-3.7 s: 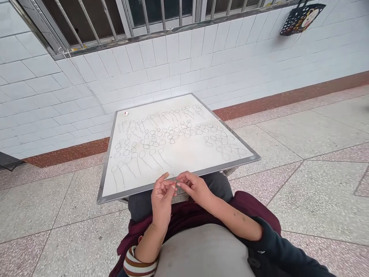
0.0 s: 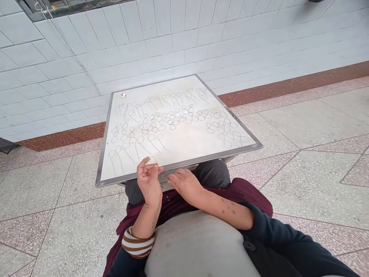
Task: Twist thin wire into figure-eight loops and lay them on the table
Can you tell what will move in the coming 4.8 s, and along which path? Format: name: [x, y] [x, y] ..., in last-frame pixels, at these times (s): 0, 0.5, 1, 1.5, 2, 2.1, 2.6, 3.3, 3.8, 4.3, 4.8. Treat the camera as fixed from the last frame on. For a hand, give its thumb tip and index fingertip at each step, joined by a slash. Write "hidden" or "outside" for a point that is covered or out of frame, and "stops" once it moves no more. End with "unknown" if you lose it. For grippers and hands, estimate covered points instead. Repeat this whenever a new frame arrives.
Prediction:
thin wire loop with stem: [160, 168] [163, 167] [164, 167] [172, 169] [176, 169] [176, 169] [178, 173] [200, 147] [179, 164] [168, 168] [171, 167]
left hand: [157, 165]/[149, 159] [161, 164]/[153, 159] [162, 163]/[153, 157] [172, 167]/[162, 158] [177, 171]/[168, 156] [178, 172]/[168, 155] [183, 175]/[170, 158] [192, 188]/[184, 169] [175, 163]/[167, 151] [167, 163]/[156, 152] [169, 166]/[160, 153]
right hand: [169, 180]/[171, 182] [168, 174]/[162, 171] [168, 175]/[160, 172] [173, 165]/[172, 166] [177, 162]/[177, 166] [177, 163]/[178, 166] [180, 161]/[181, 165] [200, 141]/[200, 144] [179, 161]/[178, 163] [171, 173]/[169, 181] [173, 171]/[171, 170]

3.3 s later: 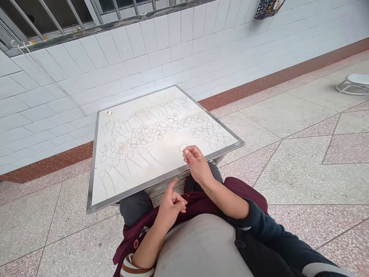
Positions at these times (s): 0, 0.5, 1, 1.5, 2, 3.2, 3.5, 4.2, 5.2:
thin wire loop with stem: [185, 156] [168, 176] [158, 182] [161, 181] [165, 182] [167, 187] [167, 187] [154, 184] [143, 185]
left hand: [185, 199]/[175, 179] [164, 177]/[155, 165] [156, 178]/[145, 168] [159, 180]/[148, 168] [163, 183]/[153, 171] [167, 187]/[157, 172] [168, 187]/[158, 173] [152, 183]/[141, 173] [138, 181]/[128, 175]
right hand: [185, 151]/[185, 153] [167, 174]/[168, 175] [161, 187]/[161, 195] [164, 184]/[162, 184] [166, 178]/[163, 176] [166, 178]/[162, 182] [163, 183]/[161, 185] [161, 191]/[159, 191] [161, 196]/[162, 199]

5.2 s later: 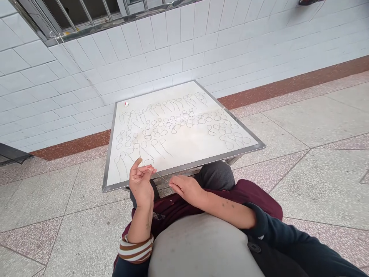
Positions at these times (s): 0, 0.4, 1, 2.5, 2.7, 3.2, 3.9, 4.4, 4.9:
thin wire loop with stem: [156, 172] [148, 168] [166, 168] [173, 148] stops
thin looped wire: [212, 131] [212, 131] [212, 131] [212, 131] [212, 131] [213, 130] [189, 147] [180, 168] [185, 176]
left hand: [152, 167]/[143, 160] [143, 165]/[134, 160] [155, 163]/[148, 155] [158, 173]/[155, 164] [169, 179]/[165, 169] [181, 191]/[182, 184] [181, 153]/[172, 143] [179, 168]/[169, 157] [179, 174]/[171, 163]
right hand: [171, 184]/[172, 187] [177, 180]/[175, 182] [174, 177]/[174, 180] [172, 161]/[170, 164] [179, 160]/[178, 163] [213, 134]/[210, 135] [194, 150]/[187, 149] [187, 179]/[182, 178] [189, 175]/[189, 172]

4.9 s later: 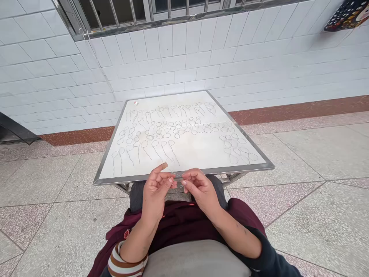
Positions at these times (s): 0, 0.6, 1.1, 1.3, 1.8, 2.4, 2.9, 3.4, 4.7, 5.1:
thin looped wire: [178, 180] [177, 182] [175, 182] [174, 182] [177, 183] [176, 191] [181, 195] [174, 203] [170, 203] [169, 205]
left hand: [172, 177]/[167, 165] [173, 181]/[167, 168] [169, 180]/[163, 167] [170, 180]/[163, 168] [173, 182]/[167, 169] [177, 186]/[173, 174] [179, 196]/[177, 179] [165, 194]/[168, 179] [172, 199]/[173, 185] [170, 204]/[173, 190]
right hand: [183, 181]/[183, 178] [182, 185]/[182, 183] [181, 185]/[181, 183] [179, 186]/[180, 184] [181, 183]/[178, 181] [178, 190]/[178, 188] [190, 178]/[191, 178] [186, 206]/[183, 201] [178, 200]/[175, 203] [180, 203]/[175, 204]

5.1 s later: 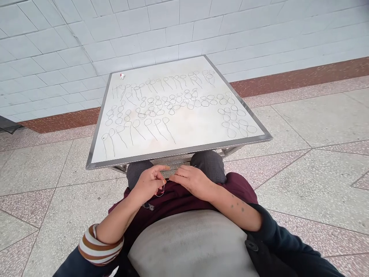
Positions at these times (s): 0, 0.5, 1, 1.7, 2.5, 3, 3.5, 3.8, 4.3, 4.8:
thin looped wire: [164, 184] [163, 183] [163, 182] [159, 177] [171, 164] [172, 176] [175, 172] [171, 169] stops
left hand: [166, 182]/[169, 169] [165, 183]/[167, 169] [162, 184]/[164, 171] [155, 183]/[160, 168] [161, 167]/[157, 156] [167, 168]/[161, 156] [170, 170]/[164, 159] [170, 170]/[163, 158] [169, 168]/[162, 158] [171, 170]/[166, 159]
right hand: [176, 180]/[171, 181] [178, 179]/[173, 180] [182, 176]/[176, 178] [195, 165]/[189, 164] [178, 168]/[174, 170] [175, 173]/[171, 174] [180, 163]/[179, 164] [180, 163]/[179, 165] [176, 166]/[175, 168] [177, 160]/[174, 165]

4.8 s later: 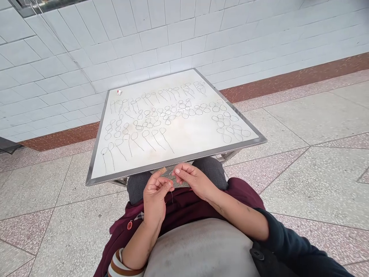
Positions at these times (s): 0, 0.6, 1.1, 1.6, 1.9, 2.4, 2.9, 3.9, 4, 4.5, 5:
thin looped wire: [172, 180] [172, 182] [170, 182] [171, 182] [171, 184] [173, 184] [161, 174] [179, 144] [177, 137] [174, 135] [174, 132]
left hand: [171, 181]/[165, 170] [172, 181]/[165, 169] [170, 180]/[162, 169] [170, 182]/[165, 171] [172, 179]/[166, 166] [173, 176]/[166, 162] [156, 164]/[147, 156] [172, 163]/[169, 157] [175, 167]/[175, 163] [177, 168]/[178, 166] [176, 165]/[176, 163]
right hand: [175, 170]/[174, 176] [173, 169]/[170, 175] [172, 170]/[167, 173] [171, 174]/[168, 174] [169, 168]/[167, 171] [168, 165]/[166, 167] [166, 178]/[165, 181] [181, 147]/[179, 147] [182, 142]/[179, 143] [177, 137]/[175, 138] [181, 132]/[179, 136]

